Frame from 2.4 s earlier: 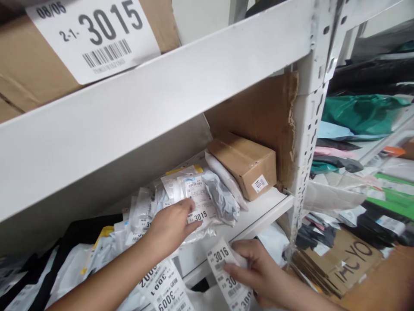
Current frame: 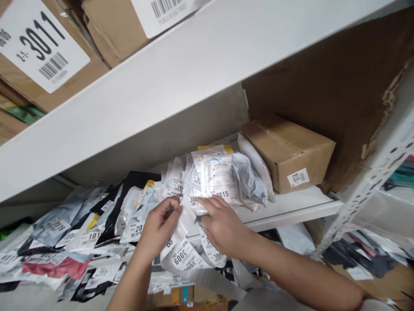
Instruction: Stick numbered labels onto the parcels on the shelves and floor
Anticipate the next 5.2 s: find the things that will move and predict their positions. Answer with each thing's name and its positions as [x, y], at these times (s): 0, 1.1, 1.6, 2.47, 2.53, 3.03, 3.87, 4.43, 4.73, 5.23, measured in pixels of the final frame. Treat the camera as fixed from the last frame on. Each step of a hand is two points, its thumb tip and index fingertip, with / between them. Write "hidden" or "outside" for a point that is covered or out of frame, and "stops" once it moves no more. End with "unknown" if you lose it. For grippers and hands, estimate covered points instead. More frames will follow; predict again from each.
strip of numbered labels: [197, 252] [219, 279] [240, 304] [245, 300] [245, 301] [247, 310] [250, 281] [252, 283] [253, 281] [254, 277]
left hand: [181, 206]/[176, 214] [189, 280]/[190, 276] [228, 309]/[235, 307] [222, 305]/[223, 285] [221, 308]/[227, 285] outside/[234, 280] [243, 294]/[237, 265] [240, 277]/[235, 259] [239, 272]/[237, 260] [230, 266]/[225, 257]
right hand: [207, 230]/[206, 227] [232, 255]/[238, 271] [241, 306]/[230, 278] [241, 284]/[238, 267] [242, 293]/[238, 273] outside/[236, 288] [254, 285]/[247, 249] [249, 283]/[245, 250] [247, 270]/[245, 251] [256, 245]/[255, 244]

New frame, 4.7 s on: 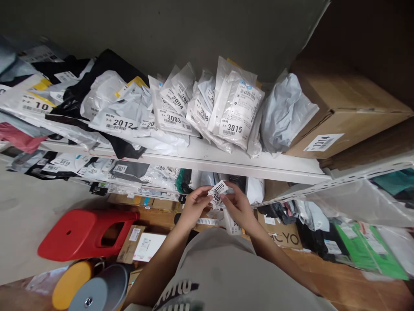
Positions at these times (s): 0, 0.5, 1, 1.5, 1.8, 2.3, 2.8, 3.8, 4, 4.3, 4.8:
strip of numbered labels: [222, 204] [225, 201] [235, 208] [226, 206] [238, 208] [247, 208] [238, 213] [255, 231] [260, 224] [260, 225] [259, 210]
left hand: [213, 196]/[213, 188] [208, 190]/[204, 183] [192, 194]/[189, 190] [187, 194]/[192, 201] [225, 200]/[214, 208] [223, 196]/[224, 184] [223, 189]/[219, 179] [241, 208]/[234, 209] unknown
right hand: [222, 196]/[223, 184] [239, 182]/[235, 183] [268, 181]/[264, 186] [265, 189]/[255, 195] [263, 186]/[256, 193] [269, 205]/[269, 188] [256, 198]/[249, 188] [338, 280]/[292, 256] [337, 275]/[290, 252] [340, 264]/[299, 245] [295, 186]/[284, 192]

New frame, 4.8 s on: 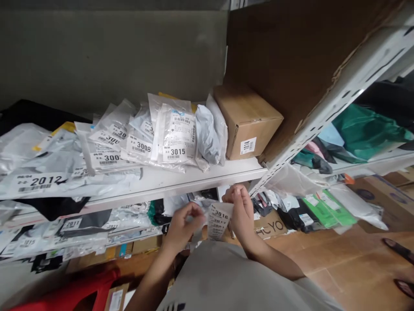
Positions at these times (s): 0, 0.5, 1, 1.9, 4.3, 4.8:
strip of numbered labels: [218, 221] [219, 217] [222, 210] [201, 198] [199, 196] [190, 193]
clear plastic parcel labelled 3015: [176, 135] [176, 135] [174, 126] [173, 140] [175, 144] [172, 145]
crumpled grey mailer bag: [207, 135] [207, 135] [207, 135] [210, 137] [216, 134] [209, 135]
left hand: [204, 212]/[202, 208] [216, 205]/[215, 197] [186, 154]/[191, 156] [198, 133]/[193, 139] [176, 122]/[185, 104] [148, 126]/[146, 115]
right hand: [237, 189]/[232, 197] [224, 209]/[224, 197] [223, 190]/[222, 193] [195, 185]/[190, 181] [193, 178]/[190, 179] [188, 175]/[184, 178]

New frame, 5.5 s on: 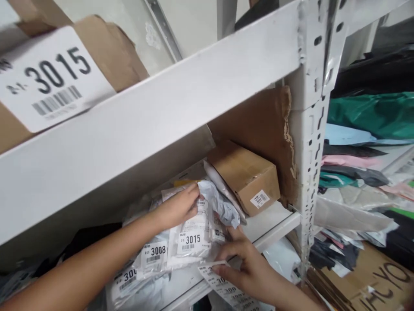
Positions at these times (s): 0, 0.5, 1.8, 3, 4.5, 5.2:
strip of numbered labels: [226, 289] [235, 292] [239, 300] [238, 298] [247, 287] [247, 275]
clear plastic parcel labelled 3015: [190, 226] [184, 222] [181, 224] [188, 230] [189, 225] [190, 222]
crumpled grey mailer bag: [220, 206] [222, 203] [223, 203] [223, 213] [219, 220] [221, 212]
left hand: [197, 209]/[200, 206] [205, 208]/[204, 213] [194, 215]/[194, 222] [198, 211]/[197, 212] [194, 219]/[197, 222] [183, 247]/[175, 249]
right hand: [216, 269]/[219, 267] [214, 266]/[219, 265] [215, 267]/[218, 265] [229, 258]/[220, 265] [221, 244]/[230, 219] [227, 233]/[233, 214]

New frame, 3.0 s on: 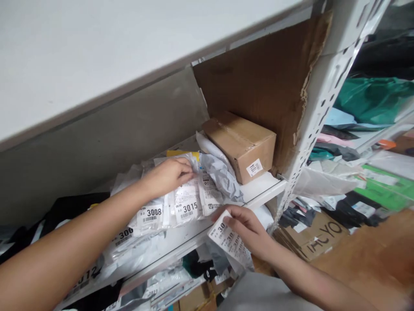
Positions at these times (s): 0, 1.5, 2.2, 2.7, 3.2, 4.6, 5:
strip of numbered labels: [233, 244] [240, 236] [240, 227] [239, 231] [242, 241] [237, 238] [246, 236]
crumpled grey mailer bag: [220, 179] [215, 185] [217, 178] [216, 181] [213, 179] [205, 172] [212, 169]
left hand: [195, 176]/[193, 179] [190, 184]/[193, 188] [180, 208]/[171, 211] [196, 225]/[194, 190] [198, 213]/[198, 178] unknown
right hand: [225, 214]/[216, 221] [217, 205]/[226, 184] [223, 196]/[230, 180] [219, 201]/[228, 179] [223, 203]/[218, 179] [214, 191]/[208, 174] [224, 185]/[222, 168]

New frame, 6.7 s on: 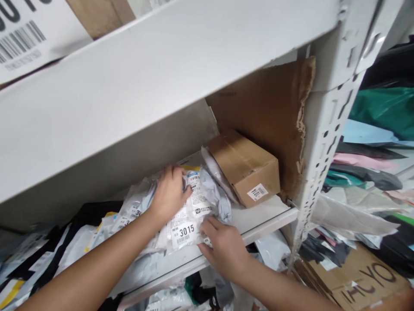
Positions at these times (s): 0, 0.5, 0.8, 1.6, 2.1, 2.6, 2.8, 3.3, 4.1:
strip of numbered labels: [223, 285] [225, 284] [229, 281] [238, 270] [237, 272] [238, 259] [242, 253] [240, 253] [239, 261]
left hand: [188, 184]/[189, 176] [193, 202]/[200, 209] [192, 201]/[200, 209] [197, 201]/[206, 200] [201, 203]/[206, 200] [202, 211]/[208, 207] [207, 215]/[210, 215] [207, 210]/[215, 212] [194, 203]/[188, 206]
right hand: [206, 242]/[204, 236] [204, 243]/[204, 234] [205, 244]/[204, 237] [226, 228]/[216, 219] [230, 247]/[218, 218] [229, 221]/[228, 225] [227, 210]/[231, 221] [220, 209]/[232, 220] [219, 223]/[219, 206]

